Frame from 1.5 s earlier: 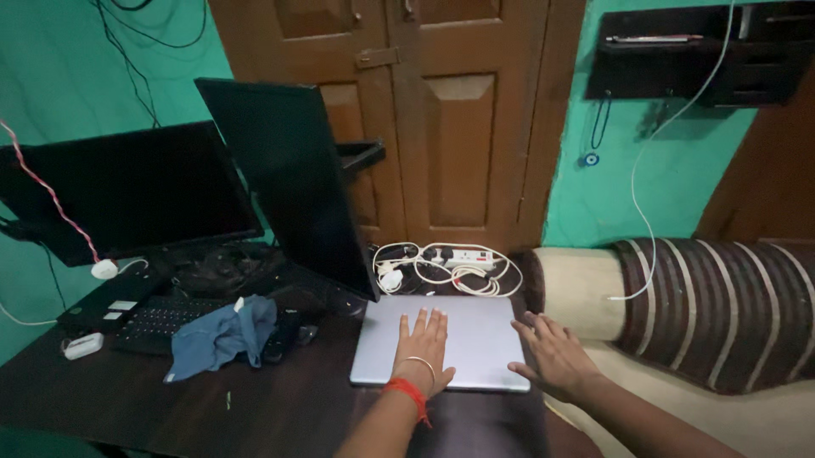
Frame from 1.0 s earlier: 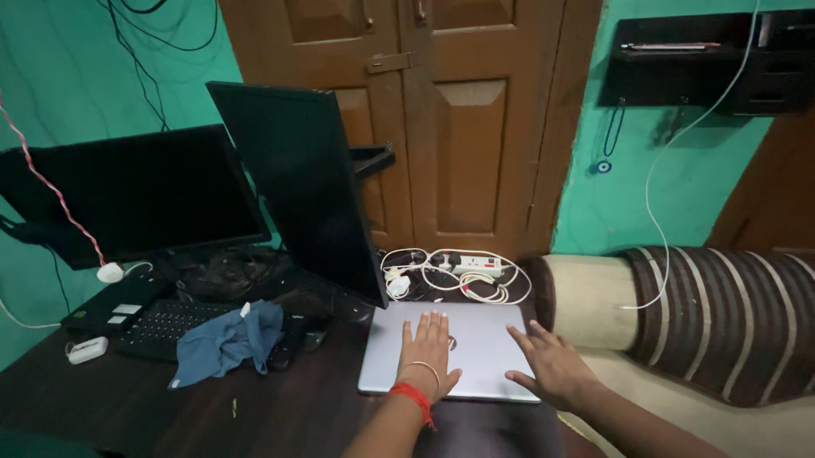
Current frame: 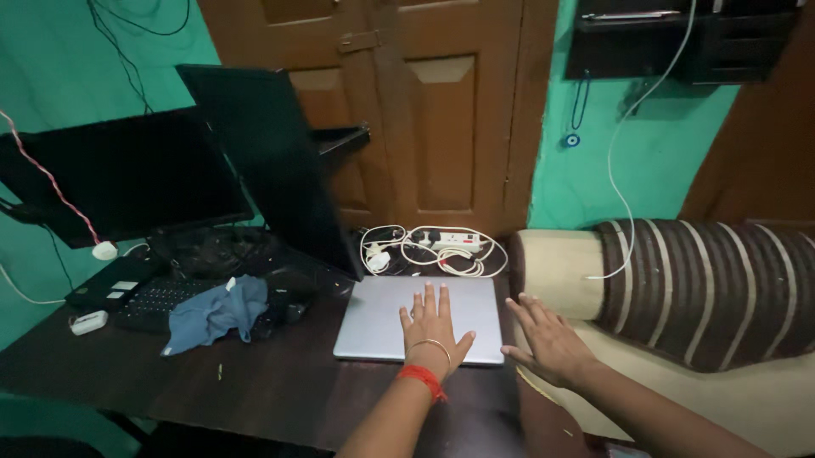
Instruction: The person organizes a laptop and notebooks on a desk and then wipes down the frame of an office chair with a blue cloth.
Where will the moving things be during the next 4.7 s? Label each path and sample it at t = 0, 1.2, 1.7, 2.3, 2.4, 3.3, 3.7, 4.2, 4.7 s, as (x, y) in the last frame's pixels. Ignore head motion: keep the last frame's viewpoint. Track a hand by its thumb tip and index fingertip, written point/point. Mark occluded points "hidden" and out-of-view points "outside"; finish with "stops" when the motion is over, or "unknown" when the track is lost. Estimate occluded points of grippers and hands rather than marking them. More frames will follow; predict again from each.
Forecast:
left hand: (471, 336)/(440, 284) (516, 353)/(481, 295) (509, 363)/(474, 302) (521, 374)/(485, 309) (531, 376)/(493, 312) (596, 391)/(551, 326) (609, 399)/(564, 332) (620, 402)/(574, 336) (634, 422)/(585, 352)
right hand: (504, 350)/(512, 299) (561, 373)/(566, 318) (564, 382)/(574, 324) (586, 385)/(599, 327) (595, 391)/(606, 332) (671, 424)/(669, 357) (678, 428)/(676, 362) (711, 453)/(713, 385) outside/(737, 410)

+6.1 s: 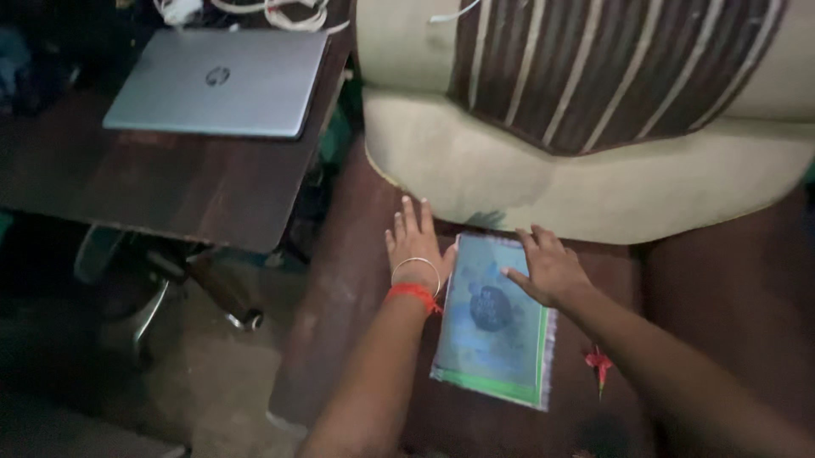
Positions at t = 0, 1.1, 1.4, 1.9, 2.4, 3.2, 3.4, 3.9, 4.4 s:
blue spiral notebook: (492, 312) (492, 312) (492, 312) (469, 296) (462, 280) (340, 194) (278, 173) (177, 86) (140, 50)
left hand: (458, 244)/(420, 197) (430, 291)/(395, 264) (436, 310)/(408, 297) (439, 319)/(430, 305) (431, 281)/(430, 269) (239, 214)/(220, 206) (168, 176)/(136, 165) (57, 101)/(40, 89) (17, 60)/(14, 63)
right hand: (505, 272)/(523, 229) (448, 281)/(446, 243) (451, 305)/(434, 271) (444, 274)/(424, 271) (455, 237)/(450, 241) (368, 133)/(360, 120) (319, 103)/(311, 85) (334, 43)/(342, 33) (285, 39)/(288, 41)

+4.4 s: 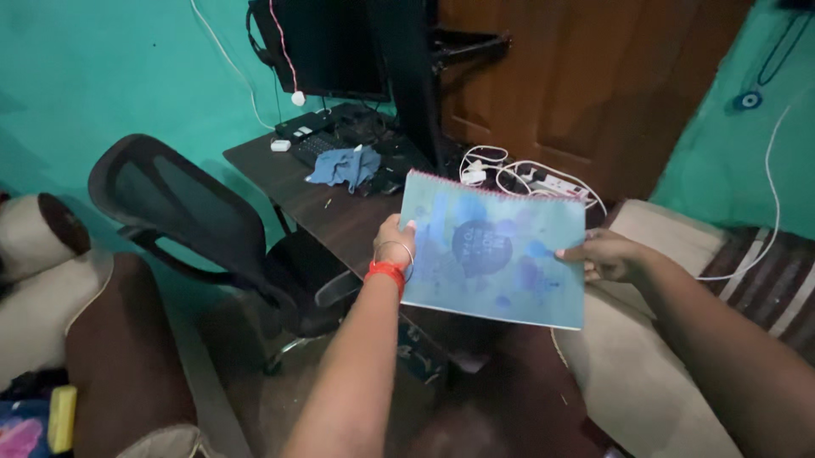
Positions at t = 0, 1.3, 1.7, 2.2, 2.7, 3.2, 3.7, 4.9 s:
blue spiral notebook: (490, 251) (454, 218) (474, 212) (485, 224) (484, 238) (481, 237) (474, 219) (474, 222)
left hand: (413, 223)/(406, 220) (394, 199)/(399, 177) (418, 190)/(424, 170) (433, 198)/(441, 182) (435, 214)/(441, 206) (432, 222)/(439, 214) (433, 242)/(455, 220) (442, 231)/(451, 229)
right hand: (560, 255)/(559, 254) (515, 239)/(519, 236) (530, 231)/(535, 228) (535, 243)/(543, 244) (539, 268)/(545, 256) (513, 271)/(532, 254) (489, 271)/(507, 238) (504, 279)/(505, 240)

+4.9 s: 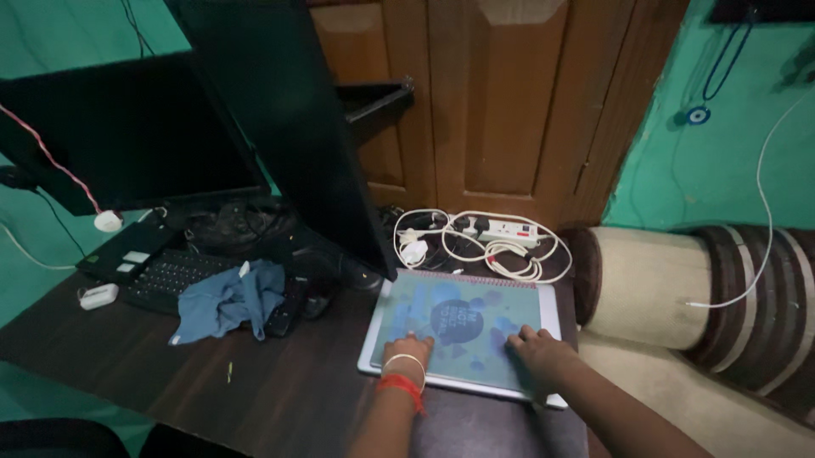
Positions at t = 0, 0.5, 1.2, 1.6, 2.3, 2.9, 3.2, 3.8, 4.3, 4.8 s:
silver HP laptop: (461, 335) (461, 335) (461, 335) (461, 335) (461, 335) (461, 335) (461, 335) (466, 333) (462, 348) (474, 350)
blue spiral notebook: (458, 329) (460, 328) (460, 328) (460, 328) (460, 328) (460, 328) (460, 328) (464, 329) (460, 344) (472, 345)
left hand: (417, 354)/(425, 343) (423, 355)/(430, 346) (431, 344)/(434, 344) (432, 342)/(435, 341) (430, 345)/(434, 340) (412, 346)/(384, 313) (393, 344)/(359, 332) (393, 353)/(375, 359) (397, 378)/(378, 385) (439, 314)/(413, 285)
right hand: (545, 404)/(510, 341) (550, 396)/(521, 345) (530, 360)/(508, 341) (539, 391)/(509, 343) (546, 407)/(507, 342) (527, 388)/(541, 329) (541, 370)/(574, 337) (528, 363)/(569, 348) (518, 341)/(562, 328) (496, 385)/(492, 388)

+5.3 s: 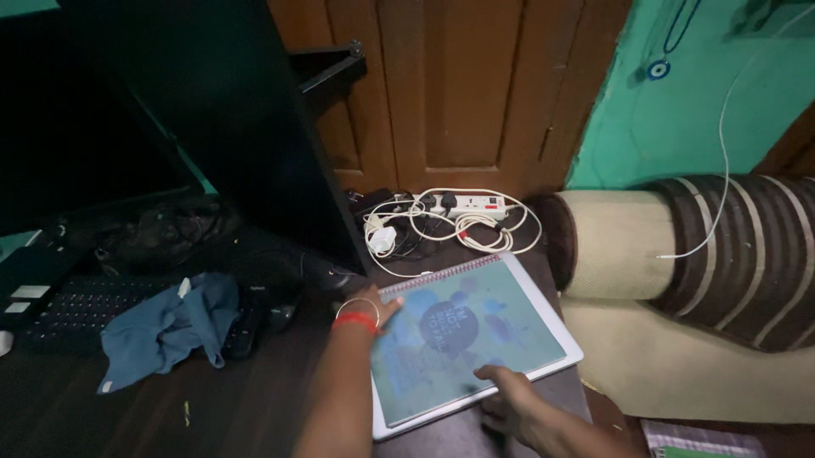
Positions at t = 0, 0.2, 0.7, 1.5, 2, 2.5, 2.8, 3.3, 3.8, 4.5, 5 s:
silver HP laptop: (466, 341) (463, 346) (449, 366) (464, 361) stops
blue spiral notebook: (458, 335) (455, 338) (449, 357) (466, 351) (462, 347) stops
left hand: (405, 300)/(376, 295) (406, 310)/(369, 293) (376, 339)/(346, 346) (402, 394)/(384, 403) (396, 381)/(379, 386) (408, 361)/(375, 352) (442, 363)/(406, 350) (507, 364)/(459, 337) (602, 364)/(544, 324) outside/(750, 388) outside/(739, 446)
right hand: (478, 371)/(490, 377) (474, 368)/(483, 379) (491, 362)/(494, 374) (512, 300)/(526, 323) (516, 359)/(514, 350) (510, 364)/(538, 335) (525, 368)/(543, 313) (583, 377)/(600, 316) (697, 405)/(727, 350) outside outside

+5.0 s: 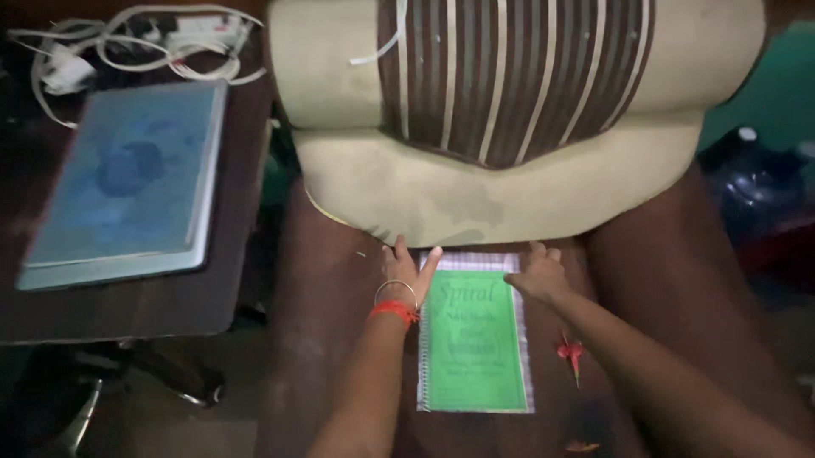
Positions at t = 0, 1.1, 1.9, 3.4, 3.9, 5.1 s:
green spiral notebook: (472, 340) (473, 358) (439, 254) (113, 197) (130, 182) (103, 175)
left hand: (441, 250)/(396, 232) (443, 331)/(414, 322) (412, 236)/(408, 218) (78, 185)/(53, 142) (81, 184)/(80, 152) (66, 194)/(40, 168)
right hand: (507, 277)/(538, 241) (488, 338)/(497, 333) (478, 261)/(481, 253) (184, 174)/(191, 166) (205, 177)/(217, 142) (193, 180)/(190, 159)

